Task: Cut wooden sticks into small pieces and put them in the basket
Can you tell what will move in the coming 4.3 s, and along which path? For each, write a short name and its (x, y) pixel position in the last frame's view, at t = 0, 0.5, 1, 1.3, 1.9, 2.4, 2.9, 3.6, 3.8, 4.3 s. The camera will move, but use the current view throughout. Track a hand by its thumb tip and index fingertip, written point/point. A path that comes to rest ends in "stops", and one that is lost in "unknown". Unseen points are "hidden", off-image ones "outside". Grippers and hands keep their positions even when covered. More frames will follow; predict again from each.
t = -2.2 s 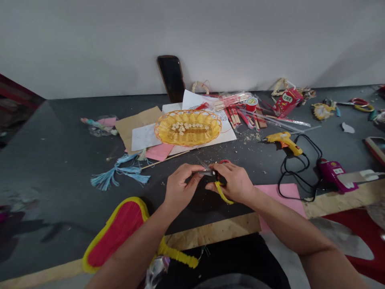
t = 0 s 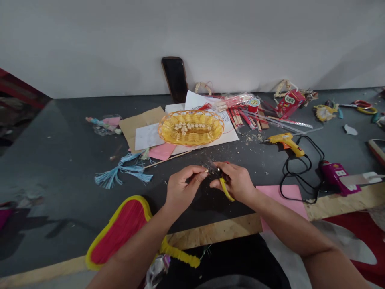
scissors with yellow and red handles: (220, 174) (216, 178) (215, 178) (215, 180) stops
left hand: (203, 173)/(206, 173) (203, 174)/(206, 173) (203, 174)/(206, 173) (203, 174)/(206, 175) (204, 177)/(206, 178) (204, 178)/(207, 179) (206, 180)/(208, 183) (204, 176)/(205, 176) (205, 176)/(205, 177) (207, 178)/(207, 181)
right hand: (209, 185)/(212, 167) (204, 191)/(209, 170) (204, 190)/(208, 169) (205, 190)/(210, 172) (203, 192)/(208, 170) (205, 191)/(209, 172) stops

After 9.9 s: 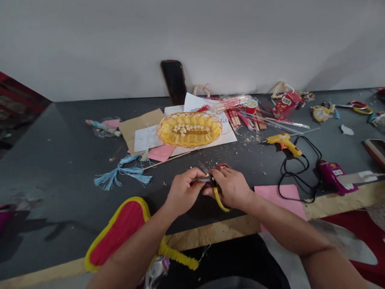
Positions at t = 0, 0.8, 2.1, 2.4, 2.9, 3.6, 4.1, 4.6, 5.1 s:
scissors with yellow and red handles: (213, 181) (215, 185) (228, 165) (228, 166) (229, 160) (221, 174) (217, 178) (215, 181) (217, 176)
thin wooden stick: (206, 176) (205, 174) (210, 177) (211, 177) (169, 184) (203, 169) stops
left hand: (204, 180)/(207, 183) (204, 177)/(206, 180) (209, 179)/(212, 179) (211, 180)/(213, 177) (203, 172)/(209, 167) (201, 172)/(205, 171) (202, 174)/(206, 174) (201, 176)/(205, 182) (203, 173)/(206, 175)
right hand: (203, 192)/(210, 175) (204, 191)/(211, 182) (216, 180)/(220, 169) (214, 180)/(219, 171) (228, 165)/(225, 160) (211, 182)/(215, 168) (206, 191)/(211, 174) (205, 192)/(210, 173) (209, 183)/(212, 169)

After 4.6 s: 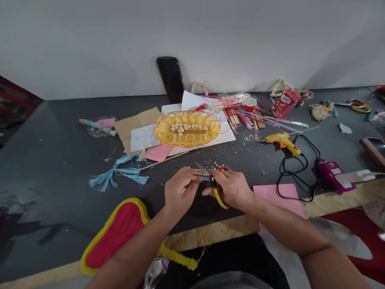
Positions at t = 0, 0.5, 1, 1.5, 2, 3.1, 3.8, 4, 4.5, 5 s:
left hand: (199, 176)/(203, 182) (201, 174)/(204, 176) (199, 174)/(202, 173) (199, 174)/(203, 173) (199, 175)/(204, 175) stops
right hand: (203, 192)/(208, 173) (207, 183)/(210, 169) (204, 189)/(209, 169) (204, 191)/(208, 171) (205, 189)/(210, 171) (206, 188)/(210, 171) (203, 195)/(208, 172) (203, 195)/(208, 172) (203, 195)/(207, 172) (204, 190)/(209, 173)

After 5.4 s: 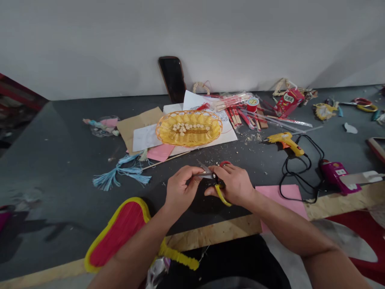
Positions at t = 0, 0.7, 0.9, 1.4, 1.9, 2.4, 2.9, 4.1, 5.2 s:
left hand: (199, 174)/(204, 174) (201, 175)/(206, 177) (202, 174)/(205, 178) (200, 176)/(205, 176) (200, 177)/(206, 178) (201, 175)/(205, 175) (204, 175)/(206, 175) (203, 179)/(207, 183) (204, 179)/(206, 182)

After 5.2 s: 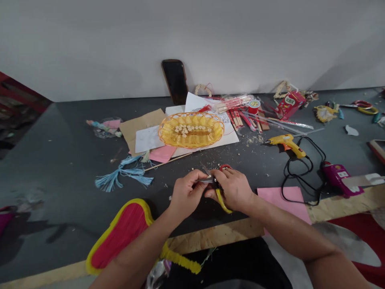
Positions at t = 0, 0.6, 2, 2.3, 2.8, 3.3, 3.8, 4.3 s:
scissors with yellow and red handles: (215, 183) (216, 183) (216, 186) (215, 186) (216, 187) (224, 176) (230, 167) (231, 167)
right hand: (203, 195)/(210, 175) (204, 193)/(212, 175) (204, 194)/(212, 178) (204, 194)/(213, 182) (203, 196)/(213, 184) (212, 186)/(217, 169) (216, 181)/(221, 171) (217, 178)/(223, 172)

